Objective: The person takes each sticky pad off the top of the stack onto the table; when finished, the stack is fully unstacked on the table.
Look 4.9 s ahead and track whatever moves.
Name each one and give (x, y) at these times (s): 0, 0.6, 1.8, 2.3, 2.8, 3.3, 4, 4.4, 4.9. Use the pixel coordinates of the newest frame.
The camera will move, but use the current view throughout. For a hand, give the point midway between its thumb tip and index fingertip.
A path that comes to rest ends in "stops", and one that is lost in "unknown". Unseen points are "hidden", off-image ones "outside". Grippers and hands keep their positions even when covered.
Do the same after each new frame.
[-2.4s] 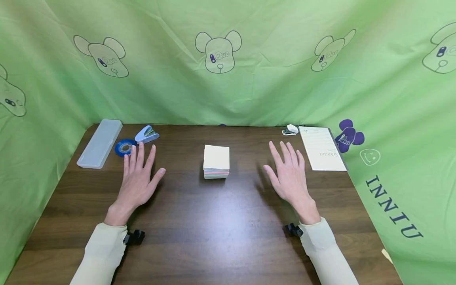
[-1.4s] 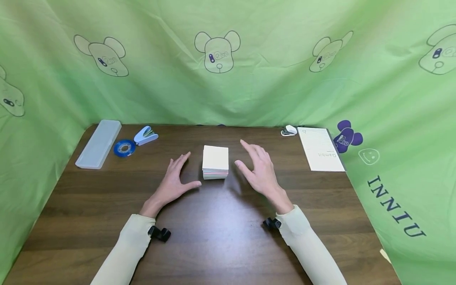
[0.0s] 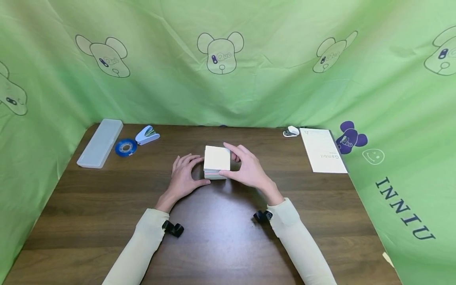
pale yellow sticky pad: (217, 158) (217, 158) (220, 158) (227, 152) (239, 146) (247, 146) stops
right hand: (224, 159) (226, 160) (227, 161) (234, 156) (247, 150) (255, 149) (259, 148) (260, 147) (257, 144)

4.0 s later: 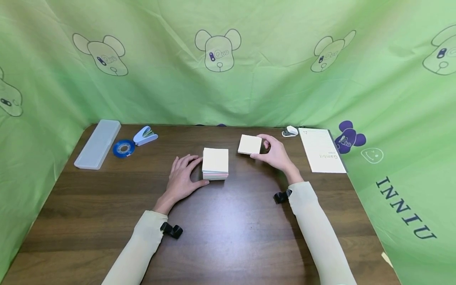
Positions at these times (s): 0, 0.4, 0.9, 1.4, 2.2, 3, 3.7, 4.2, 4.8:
right hand: (258, 148) (259, 147) (256, 144) (256, 142) (253, 139) (252, 139) (257, 141) (252, 142) (239, 146)

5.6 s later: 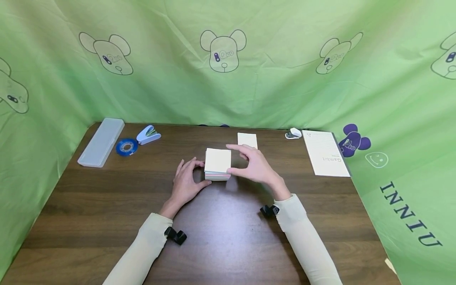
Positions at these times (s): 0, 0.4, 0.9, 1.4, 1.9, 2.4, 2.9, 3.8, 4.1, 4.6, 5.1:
pale yellow sticky pad: (218, 160) (218, 160) (218, 161) (218, 160) (220, 159) (221, 158) (226, 155) (246, 145) (254, 145) (266, 143) (272, 145)
right hand: (229, 159) (228, 161) (226, 163) (226, 162) (226, 162) (227, 161) (233, 157) (254, 148) (261, 146) (273, 146) (279, 147)

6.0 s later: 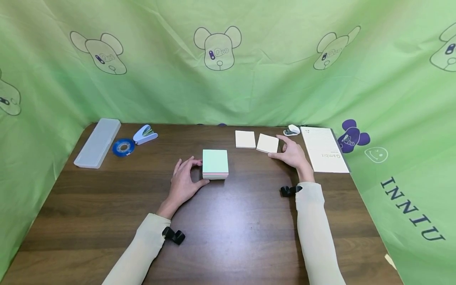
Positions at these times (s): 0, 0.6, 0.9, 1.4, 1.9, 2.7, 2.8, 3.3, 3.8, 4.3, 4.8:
right hand: (277, 144) (279, 144) (278, 144) (279, 145) (278, 143) (263, 140) (260, 140) (244, 146) (228, 156) (222, 162) (221, 163)

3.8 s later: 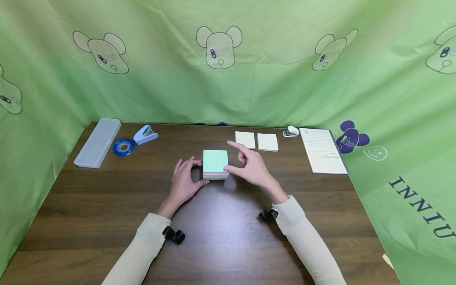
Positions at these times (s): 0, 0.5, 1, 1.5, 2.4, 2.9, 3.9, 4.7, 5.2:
mint green sticky pad: (215, 161) (215, 161) (215, 161) (218, 161) (222, 160) (236, 157) (271, 151) (291, 146) (295, 145)
right hand: (228, 155) (222, 161) (221, 162) (223, 164) (228, 163) (242, 159) (277, 152) (298, 148) (303, 147)

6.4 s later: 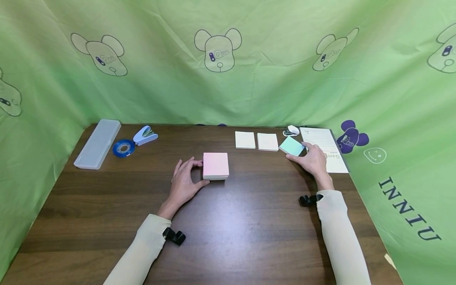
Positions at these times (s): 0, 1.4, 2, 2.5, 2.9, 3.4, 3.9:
right hand: (301, 149) (294, 147) (280, 152) (269, 154) (261, 155) (254, 156) (239, 161)

